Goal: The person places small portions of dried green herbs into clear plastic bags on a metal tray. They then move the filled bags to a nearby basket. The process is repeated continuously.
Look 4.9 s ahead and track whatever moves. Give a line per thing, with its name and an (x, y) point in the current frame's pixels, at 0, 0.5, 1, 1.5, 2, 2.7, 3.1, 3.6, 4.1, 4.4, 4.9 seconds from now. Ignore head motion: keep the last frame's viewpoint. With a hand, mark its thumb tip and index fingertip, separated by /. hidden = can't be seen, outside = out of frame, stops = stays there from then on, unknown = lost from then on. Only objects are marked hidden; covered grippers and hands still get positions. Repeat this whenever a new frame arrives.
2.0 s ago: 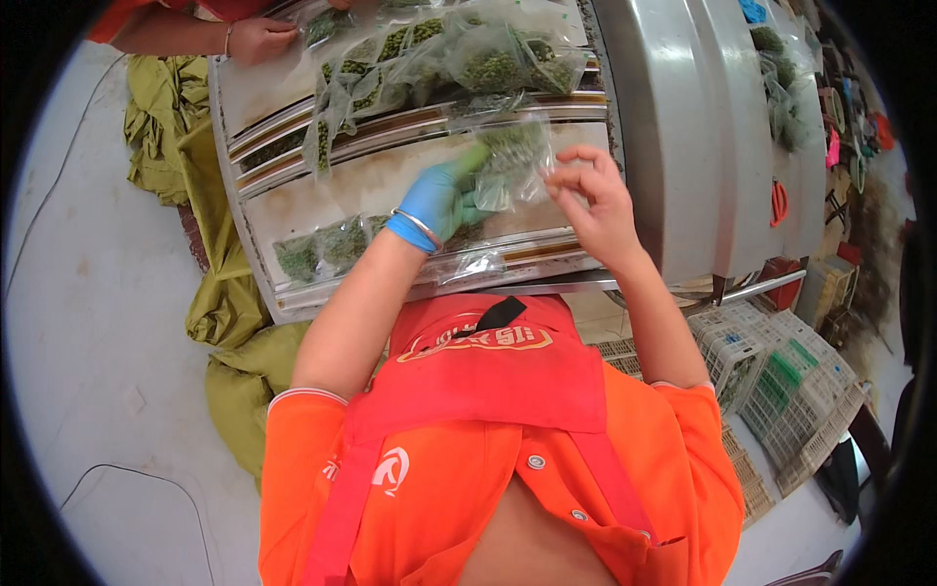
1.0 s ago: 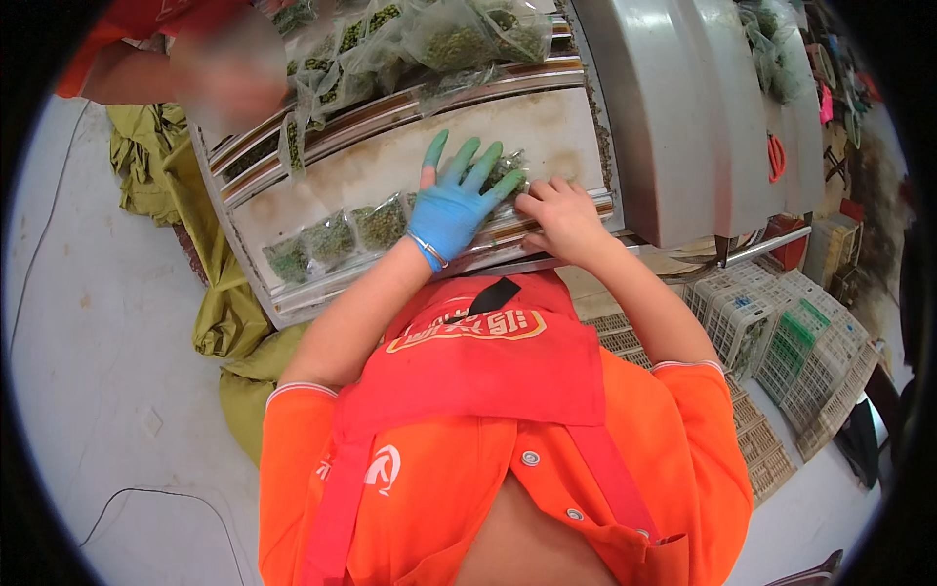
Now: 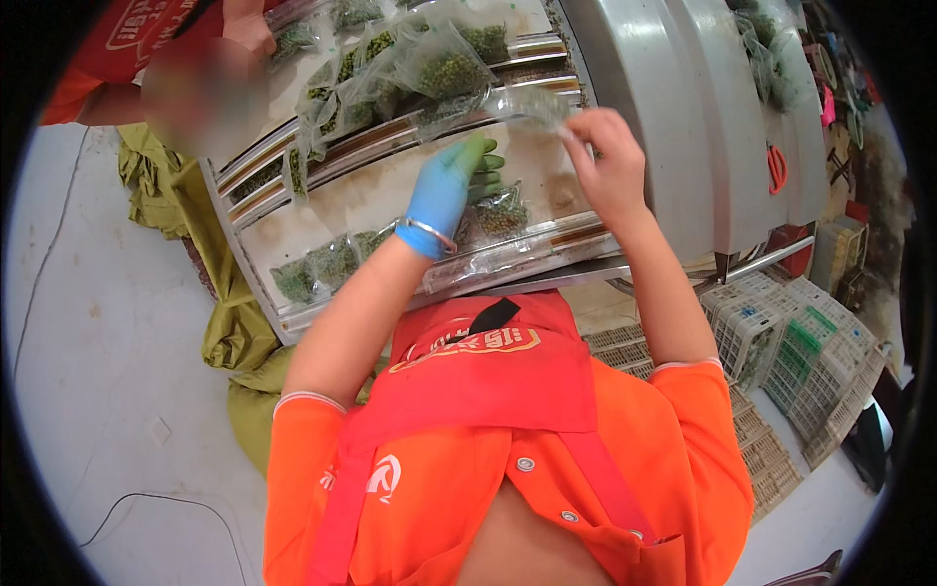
clear bag of green herbs: (527, 107) (543, 168) (560, 184) stops
clear bag of green herbs: (297, 168) (297, 168) (297, 168) (297, 168) (297, 168) (297, 168) (299, 172) (268, 225) (281, 242) (271, 237) (275, 229)
left hand: (491, 147)/(498, 145) (533, 186)/(515, 165) (546, 215)/(563, 170) (539, 223)/(573, 180) (538, 263)/(553, 206) (331, 248)/(311, 221) (315, 182)/(327, 180) (275, 231)/(262, 211) (267, 207)/(267, 206) (319, 229)/(287, 210) (306, 214)/(273, 187)
right hand: (568, 134)/(567, 124) (571, 195)/(581, 183) (587, 199)/(589, 187) (585, 236)/(585, 223) (585, 274)/(574, 242) (586, 265)/(581, 228) (475, 239)/(467, 206) (304, 203)/(303, 196) (308, 213)/(312, 202) (315, 182)/(309, 176) (336, 173)/(297, 165)

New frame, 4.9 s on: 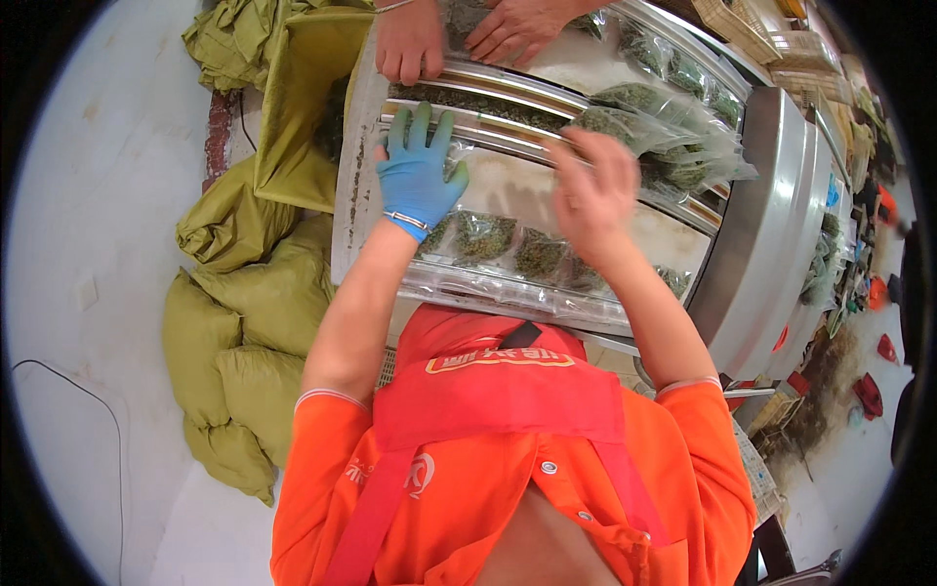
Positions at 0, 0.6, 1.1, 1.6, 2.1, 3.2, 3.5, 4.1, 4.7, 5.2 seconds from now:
clear bag of green herbs: hidden (540, 192) (512, 154) (504, 195) (503, 176) (492, 172) stops
clear bag of green herbs: hidden hidden (604, 227) (547, 222) hidden (567, 225) (560, 217) (557, 207) (563, 208) (542, 208)
left hand: (460, 166)/(448, 115) (515, 167)/(515, 144) (488, 132)/(487, 123) (486, 165)/(476, 134) (492, 198)/(519, 155) (563, 234)/(583, 208) (556, 241)/(560, 195) (546, 233)/(554, 186) (551, 217)/(558, 191) (532, 171)/(529, 141)
right hand: (571, 171)/(559, 139) (553, 172)/(568, 141) (604, 167)/(603, 163) (536, 182)/(553, 176) (565, 178)/(577, 164) (633, 205)/(622, 190) (616, 184)/(613, 168) (631, 200)/(634, 190) (595, 218)/(599, 190) (582, 187)/(594, 186)

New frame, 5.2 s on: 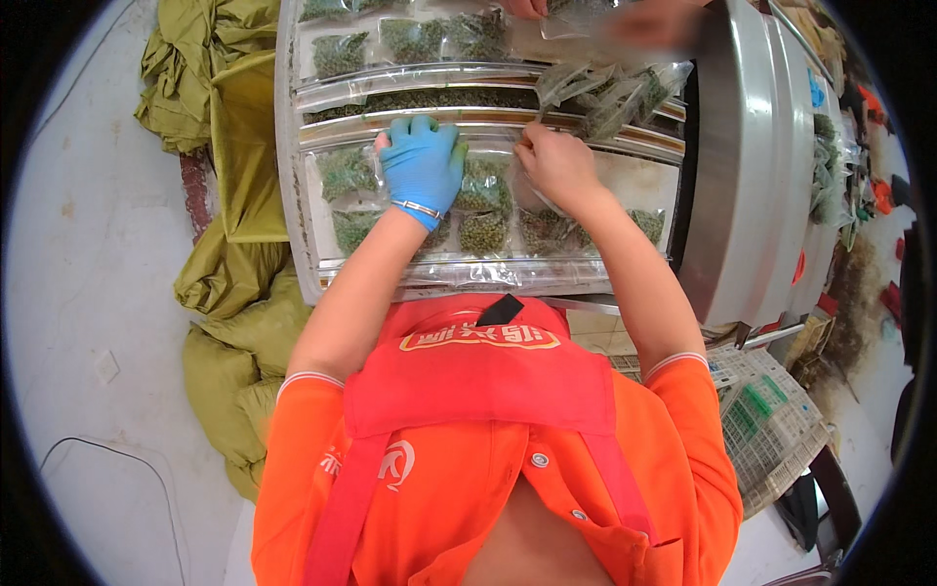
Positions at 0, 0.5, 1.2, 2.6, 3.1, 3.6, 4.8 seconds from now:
clear bag of green herbs: (483, 183) (492, 169) hidden (450, 168) stops
clear bag of green herbs: hidden hidden (566, 152) (544, 172) (547, 171) hidden hidden
clear bag of green herbs: hidden hidden hidden (572, 110) (577, 108) (592, 195) (599, 175)
clear bag of green herbs: hidden hidden hidden hidden (618, 155) (652, 218) (661, 185)
left hand: (460, 150)/(446, 121) (489, 189)/(503, 144) (553, 170)/(553, 128) (540, 193)/(547, 155) (556, 194)/(553, 140) (588, 157)/(582, 148) (625, 203)/(633, 147)
right hand: (519, 150)/(533, 146) (544, 143)/(551, 133) (580, 178)/(591, 171) (581, 140)/(587, 125) (616, 108)/(617, 99) (635, 162)/(635, 164) (690, 123)/(690, 129)

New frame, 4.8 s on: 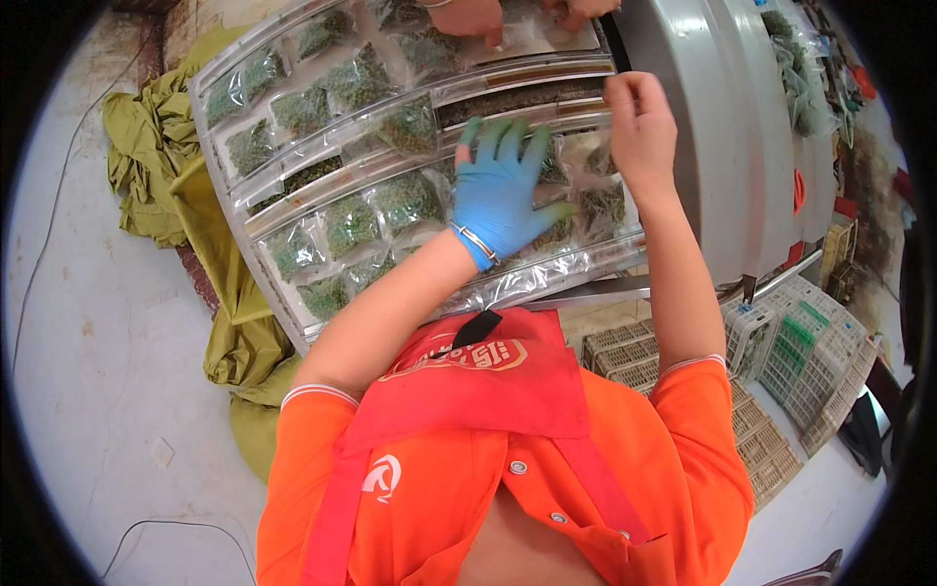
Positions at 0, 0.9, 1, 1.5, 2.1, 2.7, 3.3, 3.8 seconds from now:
clear bag of green herbs: (546, 161) (513, 155) stops
clear bag of green herbs: (407, 127) (407, 127) (407, 127) (407, 127) (407, 127) (407, 127) (739, 194) (800, 188)
left hand: (564, 192)/(551, 130) (592, 178)/(585, 140) (589, 198)/(574, 151) (587, 185)/(580, 138) (554, 215)/(540, 155) (384, 240)/(335, 204) (338, 213)/(293, 193) (309, 196)/(257, 188)
right hand: (608, 78)/(614, 82) (598, 128)/(615, 112) (604, 125)/(605, 104) (608, 115)/(608, 102) (608, 131)/(614, 97) (456, 141)/(448, 123) (775, 204)/(773, 230) (816, 194)/(816, 204)

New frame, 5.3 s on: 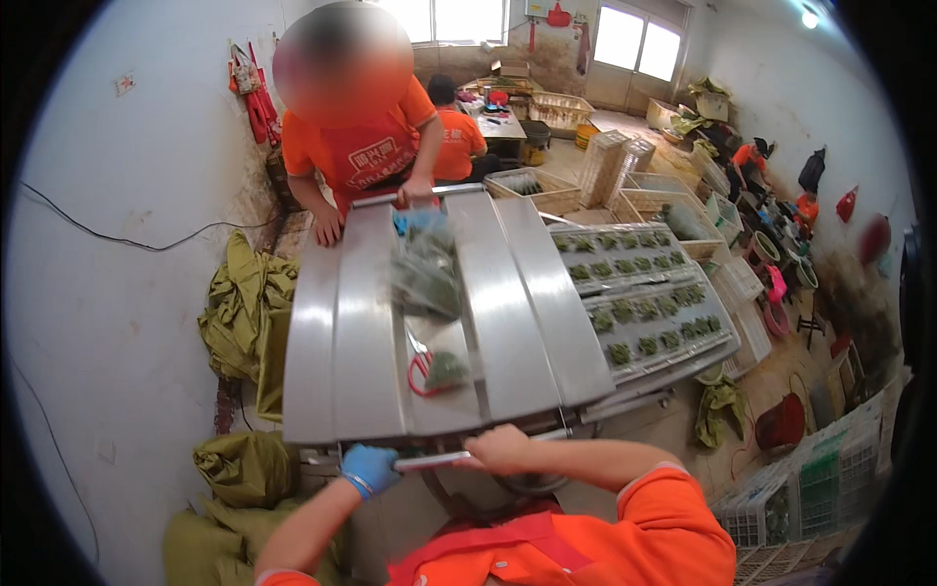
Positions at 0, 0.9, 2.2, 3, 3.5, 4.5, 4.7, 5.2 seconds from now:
steel vacuum sealer lid: (432, 315) (471, 326) (453, 335) stops
bunch of vacuum-sealed herb bags: (669, 340) (669, 340) (695, 332) hidden hidden hidden hidden hidden
bunch of vacuum-sealed herb bags: (654, 308) (654, 308) (654, 308) (660, 312) (664, 341) (704, 312) (728, 301) hidden
left hand: (400, 472)/(391, 467) (570, 466)/(581, 446) (686, 350)/(671, 333) (675, 316)/(667, 298) (664, 340)/(646, 323) (711, 311)/(693, 313) (721, 297)/(704, 288) (599, 343)/(570, 349)
right hand: (458, 465)/(485, 456) (613, 418)/(613, 413) (702, 340)/(709, 314) (701, 309)/(699, 292) (693, 346)/(687, 325) (719, 305)/(713, 298) (731, 297)/(723, 297) (744, 263)/(739, 253)

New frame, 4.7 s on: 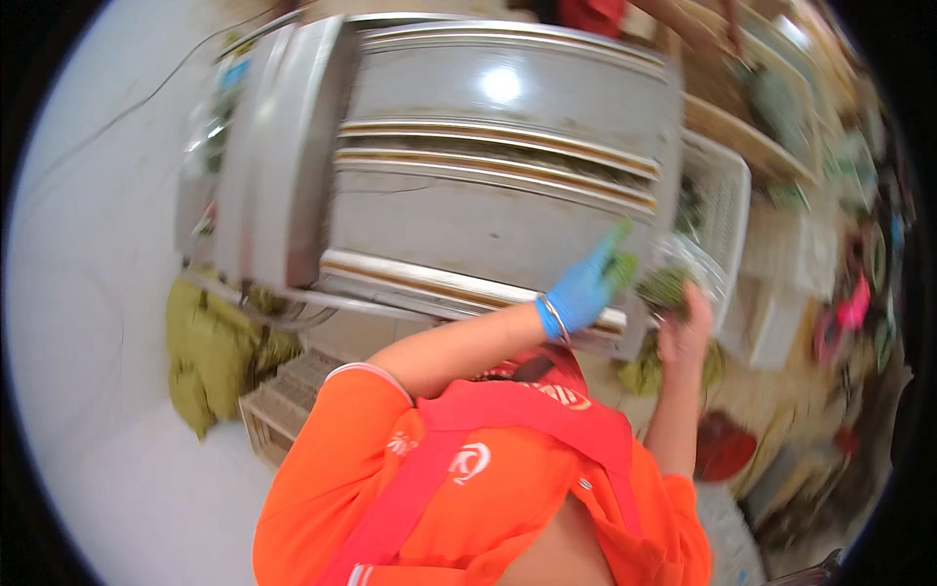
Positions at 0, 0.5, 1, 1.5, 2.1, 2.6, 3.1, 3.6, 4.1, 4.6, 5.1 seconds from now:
clear bag of green herbs: (206, 220) (206, 220) (212, 225) (257, 207) (376, 248) (358, 244) (343, 243) (344, 238) (319, 232) stops
left hand: (627, 267)/(620, 221) (309, 224)/(282, 219) (218, 225)/(203, 227) (257, 214)/(260, 196) (375, 254)/(387, 253) (360, 262)/(360, 232) (351, 245)/(373, 232) (370, 241)/(379, 217) (361, 289)/(371, 277) (398, 243)/(407, 244) (377, 251)/(393, 236)
right hand: (686, 281)/(682, 265) (572, 289)/(546, 252) (155, 380)/(139, 366) (150, 351)/(141, 342) (411, 264)/(425, 260) (394, 262)/(402, 256) (403, 311)/(404, 308) (374, 282)/(371, 272) (421, 211)/(415, 187) (383, 264)/(388, 261) (403, 265)/(418, 256)

